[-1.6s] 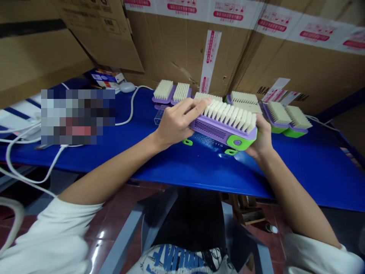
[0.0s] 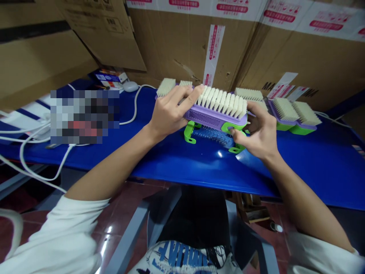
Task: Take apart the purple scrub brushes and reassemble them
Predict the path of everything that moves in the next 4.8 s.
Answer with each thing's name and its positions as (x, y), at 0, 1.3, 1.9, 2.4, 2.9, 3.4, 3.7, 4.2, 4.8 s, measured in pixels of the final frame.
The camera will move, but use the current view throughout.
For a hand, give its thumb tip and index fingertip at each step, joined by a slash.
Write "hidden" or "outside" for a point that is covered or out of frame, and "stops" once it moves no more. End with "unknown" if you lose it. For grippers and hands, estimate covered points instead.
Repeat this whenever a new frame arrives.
purple scrub brush: (214, 111) (223, 111) (176, 47) (166, 53) (197, 83) (227, 107) (232, 104) (262, 92) (260, 93)
green plastic clip: (234, 128) (256, 113) (265, 104) (234, 118) (231, 124) stops
clear plastic cap: hidden hidden hidden hidden hidden (192, 110) (189, 104) (156, 100) (151, 120)
small white roller with green ends: hidden hidden hidden hidden hidden (193, 110) (200, 104) (234, 83) (231, 86)
left hand: (190, 106)/(201, 87) (193, 116)/(209, 90) (183, 84)/(164, 66) (181, 84)/(173, 80) (197, 102)/(185, 78) (203, 113)/(205, 96) (201, 111)/(194, 94) (149, 102)/(161, 102) (155, 134)/(155, 107)
right hand: (222, 131)/(231, 103) (239, 120)/(240, 90) (249, 114)/(257, 89) (222, 125)/(225, 106) (222, 118)/(239, 82) (230, 111)/(243, 87) (245, 102)/(245, 94) (278, 91)/(269, 92) (277, 89)/(271, 94)

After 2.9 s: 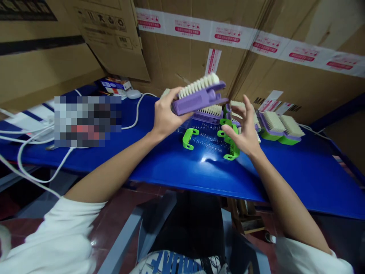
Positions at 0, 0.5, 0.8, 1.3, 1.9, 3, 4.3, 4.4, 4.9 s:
purple scrub brush: (197, 97) (223, 119) (228, 116) (252, 108) (251, 109) (249, 110) (247, 110) (248, 109) (229, 103)
clear plastic cap: hidden (192, 120) (191, 115) (160, 109) (155, 126) (164, 118) hidden hidden hidden
small white roller with green ends: hidden (193, 119) (199, 114) (229, 99) (227, 101) (223, 103) (216, 105) (216, 102) (186, 78)
left hand: (196, 113)/(186, 92) (202, 123)/(203, 108) (200, 121)/(194, 106) (152, 110)/(163, 111) (155, 140)/(157, 115) (172, 126)/(161, 98) (221, 120)/(226, 93) (218, 117)/(220, 94) (193, 91)/(198, 91)
right hand: (218, 128)/(233, 98) (225, 123)/(237, 102) (238, 116)/(239, 108) (265, 108)/(259, 108) (264, 107)/(260, 109) (258, 108)/(258, 111) (255, 112)/(262, 106) (252, 114)/(259, 106) (265, 132)/(237, 118)

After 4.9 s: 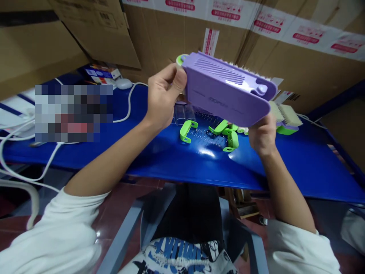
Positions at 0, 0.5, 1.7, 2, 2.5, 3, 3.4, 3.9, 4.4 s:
purple scrub brush: (228, 90) (215, 143) (239, 127) (255, 111) (264, 101) (228, 63) (207, 84) stops
small white roller with green ends: (181, 61) (209, 113) (189, 96) (200, 119) (202, 124) stops
left hand: (188, 75)/(195, 77) (229, 109)/(214, 119) (201, 96)/(193, 93) (206, 124)/(207, 117) (199, 112)/(203, 105) unknown
right hand: (267, 120)/(237, 108) (224, 147)/(228, 113) (247, 112)/(242, 103) (271, 94)/(251, 93) (286, 92)/(246, 91) (218, 74)/(232, 39) (202, 93)/(199, 76) (205, 92)/(199, 77) (205, 92)/(198, 80)

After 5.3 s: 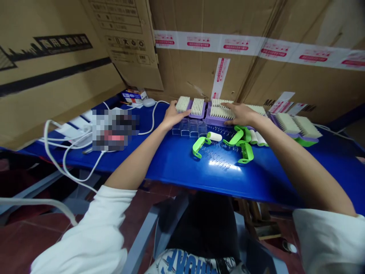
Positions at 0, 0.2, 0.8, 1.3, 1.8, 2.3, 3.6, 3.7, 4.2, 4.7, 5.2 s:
green plastic clip: (235, 137) (235, 137) (235, 137) (235, 137) (235, 137) (235, 137) (250, 149) (249, 152) (242, 156) (247, 150) (246, 150)
green plastic clip: (246, 152) (246, 152) (246, 152) (246, 152) (246, 152) (246, 152) (245, 150) (238, 154) (227, 156) stops
green plastic clip: (198, 146) (198, 146) (198, 146) (198, 146) (198, 146) (198, 146) (189, 148) (188, 148) (187, 146) (191, 151) (191, 151)
small white roller with green ends: (214, 136) (214, 136) (248, 99) (275, 142) stops
left hand: (189, 112)/(178, 102) (189, 110)/(179, 101) (188, 106)/(182, 95) (211, 127)/(212, 128) (188, 112)/(180, 106) (205, 126)/(185, 102) (187, 163)/(203, 138) (185, 164)/(201, 141) (184, 162)/(196, 147) (214, 167)/(225, 152) (199, 159)/(207, 148)
right hand: (224, 124)/(220, 104) (218, 120)/(219, 104) (245, 106)/(239, 97) (272, 135)/(276, 132) (242, 137)/(239, 127) (229, 141)/(230, 126) (240, 158)/(236, 140) (234, 164)/(230, 145) (225, 164)/(219, 146) (238, 167)/(234, 141) (239, 156)/(236, 143)

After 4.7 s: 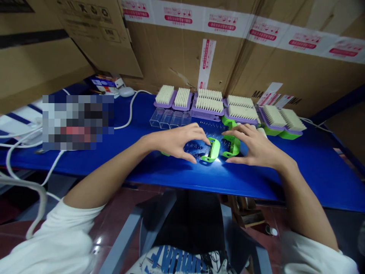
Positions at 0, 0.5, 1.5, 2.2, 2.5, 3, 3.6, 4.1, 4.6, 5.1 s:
green plastic clip: (233, 145) (232, 144) (229, 144) (225, 149) (230, 142) (227, 128) stops
green plastic clip: (213, 151) (213, 151) (213, 151) (213, 153) (226, 139) (228, 144) (229, 145) (222, 133) (226, 136) (224, 136)
green plastic clip: (165, 153) (165, 153) (165, 153) (165, 153) (165, 153) (165, 153) (169, 144) (220, 142) (231, 142) (227, 143)
left hand: (197, 164)/(210, 147) (183, 156)/(192, 144) (169, 101)/(161, 92) (194, 124)/(192, 126) (193, 113)/(193, 113) (196, 124)/(196, 126) (167, 155)/(180, 138) (221, 150)/(220, 119) (191, 113)/(191, 101) (201, 140)/(205, 134)
right hand: (224, 163)/(220, 135) (225, 152)/(223, 137) (227, 136)/(222, 131) (208, 163)/(205, 140) (220, 147)/(220, 128) (225, 131)/(225, 113) (231, 133)/(229, 133) (211, 158)/(212, 129) (221, 147)/(225, 128) (217, 158)/(220, 132)

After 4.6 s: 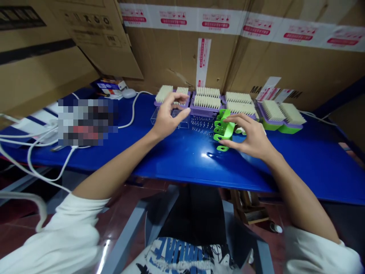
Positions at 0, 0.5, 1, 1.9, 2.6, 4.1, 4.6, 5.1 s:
green plastic clip: (227, 136) (224, 138) (218, 138) stops
purple scrub brush: (242, 110) (242, 110) (242, 110) hidden (246, 106) (207, 103) (213, 106) (206, 100)
left hand: (188, 110)/(188, 99) (200, 137)/(204, 130) (198, 137)/(201, 127) (219, 149)/(225, 125) (219, 149)/(225, 125) (189, 108)/(196, 90) (184, 108)/(188, 101) (183, 104)/(183, 98)
right hand: (218, 142)/(222, 123) (215, 153)/(217, 128) (222, 134)/(226, 116) unknown

